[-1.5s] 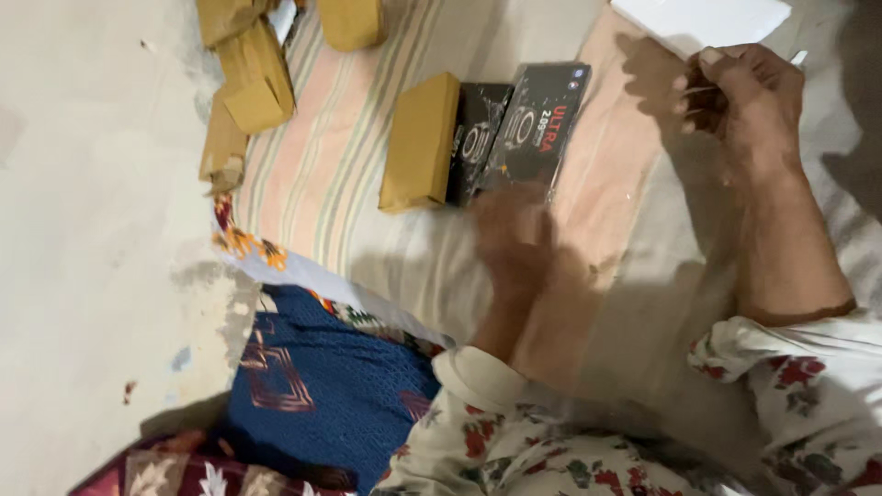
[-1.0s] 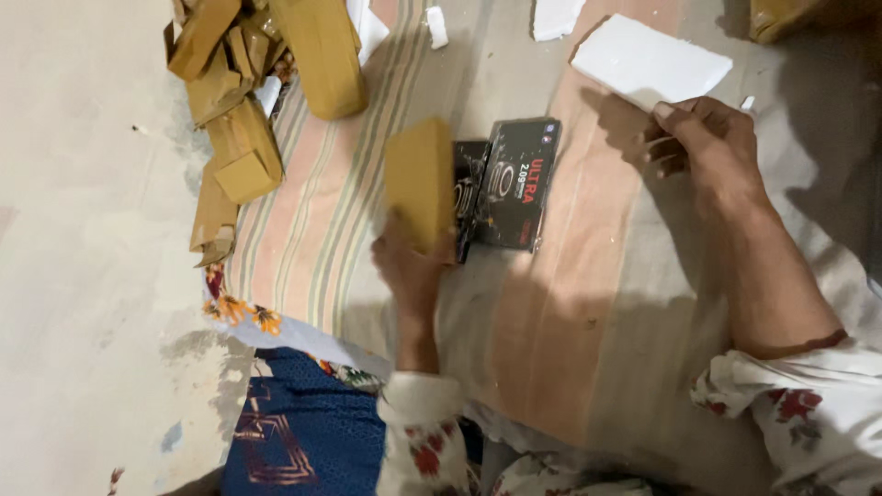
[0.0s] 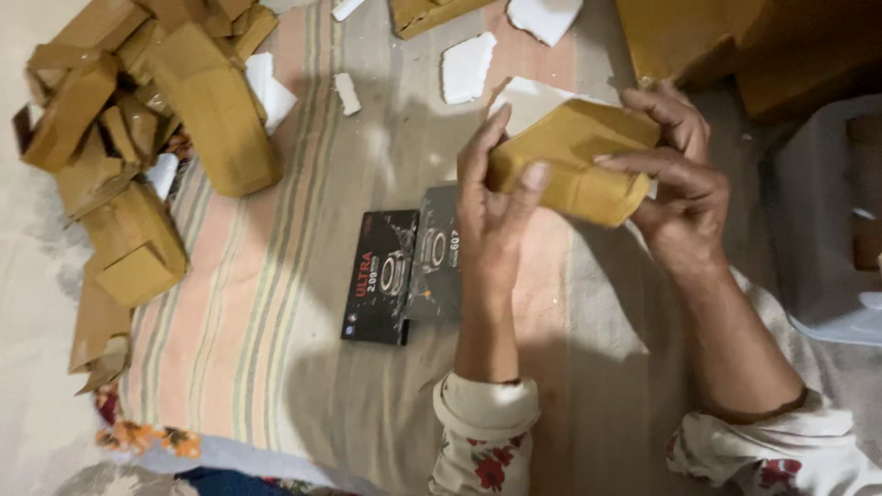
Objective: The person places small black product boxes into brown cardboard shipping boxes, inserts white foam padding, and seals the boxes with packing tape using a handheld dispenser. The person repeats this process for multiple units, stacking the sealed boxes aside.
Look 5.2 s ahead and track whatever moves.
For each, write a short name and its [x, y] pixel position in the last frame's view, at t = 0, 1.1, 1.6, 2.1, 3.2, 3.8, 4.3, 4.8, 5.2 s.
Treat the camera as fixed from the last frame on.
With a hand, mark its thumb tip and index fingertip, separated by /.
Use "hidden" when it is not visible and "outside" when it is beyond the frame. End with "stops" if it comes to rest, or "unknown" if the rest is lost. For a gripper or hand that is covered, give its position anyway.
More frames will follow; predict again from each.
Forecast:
taped brown cardboard box: [576, 158] [540, 201] [568, 143] [576, 135] [612, 189] [597, 183] [579, 176] [578, 184] [588, 194]
left hand: [541, 176]/[498, 119] [517, 203]/[496, 179] [563, 226]/[551, 179] [581, 215]/[553, 168] [511, 197]/[512, 174] [478, 194]/[497, 191] [451, 187]/[453, 172] [448, 182]/[476, 178] [481, 242]/[486, 207]
right hand: [601, 197]/[606, 172] [597, 207]/[599, 165] [630, 174]/[629, 148] [615, 182]/[655, 109] [712, 145]/[721, 118] [722, 149]/[709, 107] [754, 125]/[692, 92] [661, 151]/[682, 94] [678, 160]/[692, 103]

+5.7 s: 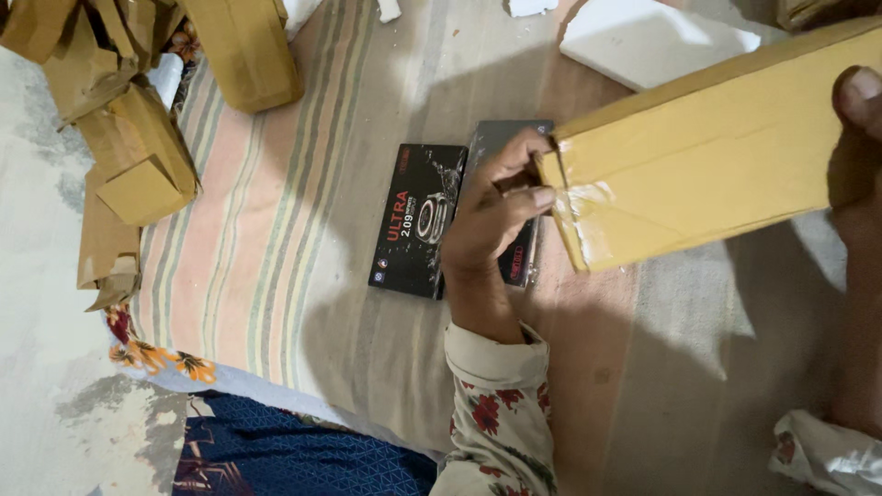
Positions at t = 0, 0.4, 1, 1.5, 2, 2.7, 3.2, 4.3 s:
taped brown cardboard box: [706, 149] [685, 173] [703, 169] [710, 164] [711, 208] [729, 168] [737, 150] [701, 121]
left hand: [549, 198]/[551, 178] [576, 196]/[582, 173] [610, 201]/[611, 153] [602, 195]/[599, 179] [597, 224]/[593, 233] [629, 234]/[631, 230] [605, 173]/[605, 169] [614, 169]/[618, 179]
right hand: [826, 101]/[831, 58] [788, 104]/[789, 83] [816, 94]/[810, 97] [833, 82]/[824, 85] [789, 99]/[785, 98] [871, 82]/[869, 75] outside/[867, 66] [640, 211]/[641, 185]

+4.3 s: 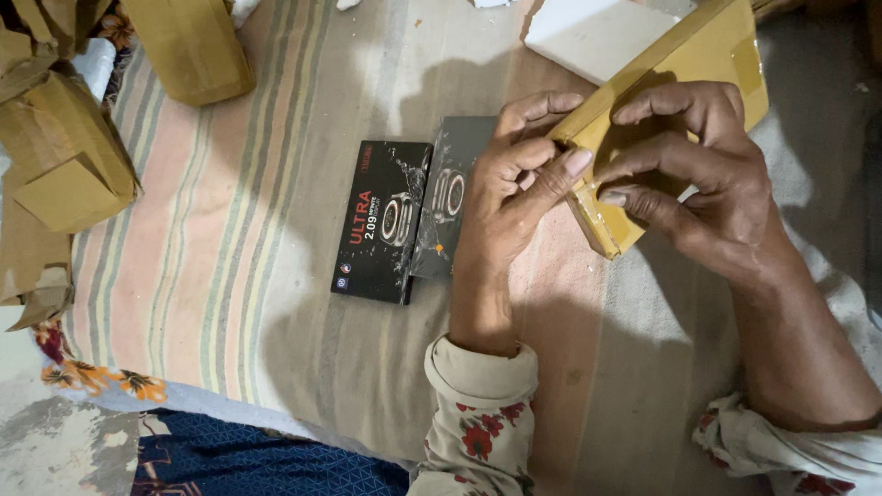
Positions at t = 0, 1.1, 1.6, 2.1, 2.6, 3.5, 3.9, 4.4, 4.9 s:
taped brown cardboard box: [664, 110] [714, 131] [669, 113] [629, 74] [652, 17] outside outside outside [538, 15]
left hand: [579, 161]/[583, 170] [572, 137]/[580, 134] [568, 140]/[573, 144] [557, 113]/[556, 115] [621, 134]/[613, 113] [552, 129]/[576, 112] [554, 135]/[571, 115] [439, 115]/[461, 101] [470, 120]/[483, 110]
right hand: [605, 203]/[606, 176] [572, 202]/[593, 192] [585, 190]/[593, 178] [579, 184]/[587, 182] [648, 128]/[660, 111] [688, 129]/[673, 128] [672, 111]/[663, 107] [576, 269]/[574, 267] [615, 240]/[597, 234]

